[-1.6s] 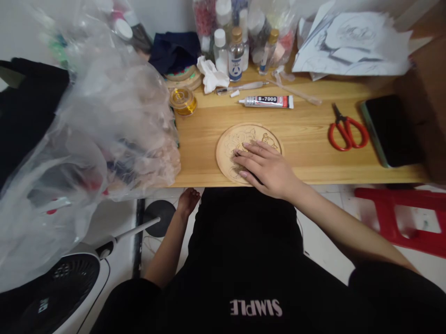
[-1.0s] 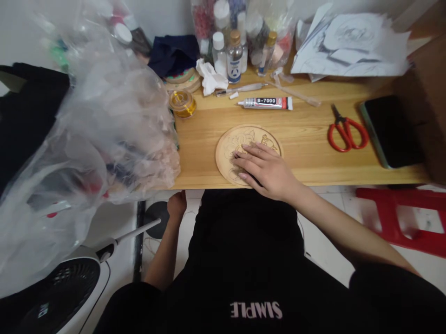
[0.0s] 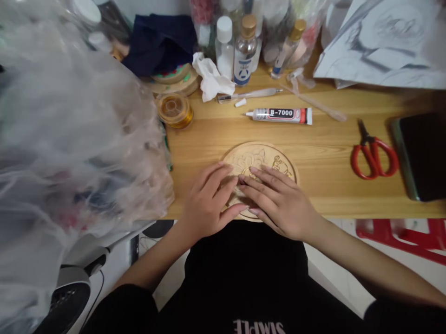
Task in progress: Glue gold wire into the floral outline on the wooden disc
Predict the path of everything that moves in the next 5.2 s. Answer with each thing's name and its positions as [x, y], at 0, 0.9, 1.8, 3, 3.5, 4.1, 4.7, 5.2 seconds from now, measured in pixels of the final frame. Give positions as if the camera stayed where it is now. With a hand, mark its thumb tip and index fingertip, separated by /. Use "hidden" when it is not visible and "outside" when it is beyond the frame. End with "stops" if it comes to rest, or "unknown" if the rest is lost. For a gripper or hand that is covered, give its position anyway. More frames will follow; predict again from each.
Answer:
left hand: [246, 205]/[238, 182] [206, 165]/[199, 173] [223, 197]/[215, 209] [246, 233]/[237, 224] [186, 250]/[176, 252] [199, 250]/[204, 242] [253, 149]/[260, 153] [247, 130]/[242, 144]

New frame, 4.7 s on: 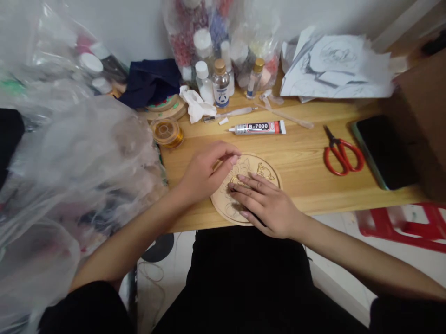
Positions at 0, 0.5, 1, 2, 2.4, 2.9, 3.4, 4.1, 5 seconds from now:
black tweezers: [233, 190] [234, 191] [233, 191] [231, 190] [232, 191] [233, 191] [233, 191] [233, 190] [248, 213]
left hand: [234, 160]/[241, 162] [227, 145]/[225, 156] [229, 159]/[222, 156] [230, 157]/[223, 154] [229, 156]/[224, 155] [230, 173]/[233, 159] [232, 175]/[234, 162] [231, 172]/[234, 163] [219, 189]/[237, 185]

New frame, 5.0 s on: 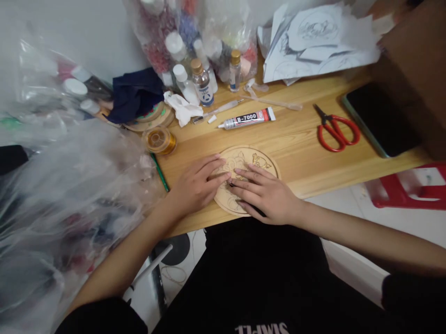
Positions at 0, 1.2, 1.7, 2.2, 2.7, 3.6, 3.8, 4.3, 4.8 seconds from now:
black tweezers: [249, 204] [250, 204] [249, 202] [250, 200] [250, 201] [263, 201] [272, 192] [318, 181] [338, 239]
left hand: [218, 186]/[235, 179] [220, 186]/[231, 175] [220, 186]/[229, 175] [219, 186]/[228, 174] [218, 185]/[229, 173] [219, 183]/[230, 173] [220, 183]/[231, 171] [225, 180]/[232, 172] [299, 257]/[300, 252]
right hand: [240, 202]/[228, 189] [239, 203]/[227, 189] [239, 203]/[227, 189] [241, 205]/[230, 191] [242, 204]/[231, 191] [250, 194]/[240, 190] [258, 187]/[247, 177] [301, 173]/[288, 167] [330, 222]/[298, 230]

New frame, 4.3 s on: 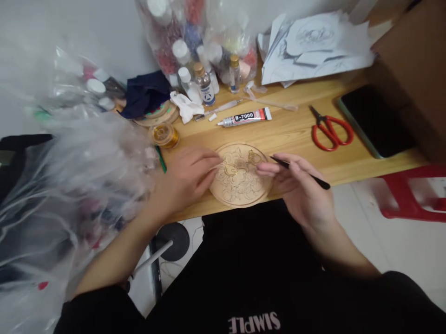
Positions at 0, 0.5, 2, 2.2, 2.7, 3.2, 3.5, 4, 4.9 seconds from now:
black tweezers: [300, 172] [307, 217] [301, 271] [303, 270] [289, 249] [299, 263] [279, 231] [268, 217] [233, 207]
left hand: [218, 170]/[225, 163] [269, 229]/[268, 223] [251, 257]/[242, 249] [255, 261]/[247, 252] [262, 277]/[262, 259] [251, 239]/[242, 228] [247, 244]/[243, 222] [237, 231]/[227, 202] [245, 209]/[244, 213]
right hand: [287, 165]/[273, 159] [303, 205]/[271, 208] [285, 266]/[257, 259] [294, 263]/[261, 262] [303, 236]/[274, 246] [289, 264]/[256, 246] [293, 223]/[253, 219] [280, 211]/[249, 207] [309, 185]/[290, 165]

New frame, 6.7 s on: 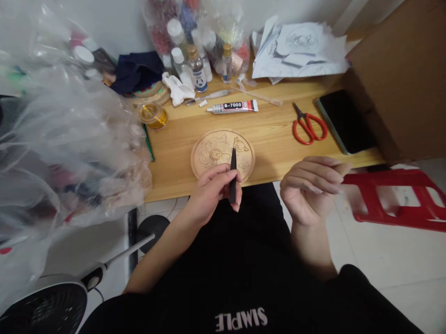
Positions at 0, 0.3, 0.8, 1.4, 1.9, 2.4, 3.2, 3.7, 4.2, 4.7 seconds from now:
black tweezers: [233, 175] [232, 175] [189, 161] [178, 162] [179, 163] [180, 164] [185, 167] [190, 172] stops
left hand: [239, 172]/[239, 181] [238, 171]/[237, 181] [196, 156]/[196, 165] [183, 156]/[185, 166] [185, 156]/[186, 166] [186, 157]/[187, 167] [192, 163]/[191, 171] [197, 168]/[196, 175] [196, 170]/[195, 178] [198, 169]/[198, 179]
right hand: [338, 163]/[340, 169] [345, 158]/[343, 161] [336, 183]/[350, 187] [301, 192]/[306, 192] [307, 192]/[308, 192] [311, 194]/[311, 193] [315, 198]/[315, 205] [299, 182]/[294, 178] [269, 181]/[265, 178] [272, 181]/[268, 176]

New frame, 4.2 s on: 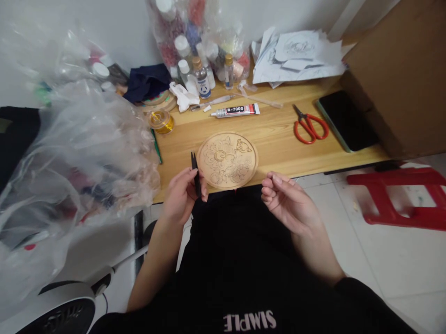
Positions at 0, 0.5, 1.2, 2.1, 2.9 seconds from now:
black tweezers: [196, 174] [198, 174] [189, 176] [252, 146] [233, 147]
left hand: [203, 169]/[202, 178] [205, 169]/[205, 178] [195, 170]/[196, 180] [216, 176]/[213, 154] [208, 168]/[212, 161]
right hand: [273, 177]/[268, 175] [275, 177]/[272, 173] [346, 192]/[349, 210] [251, 150]/[248, 143] [237, 152]/[229, 142]

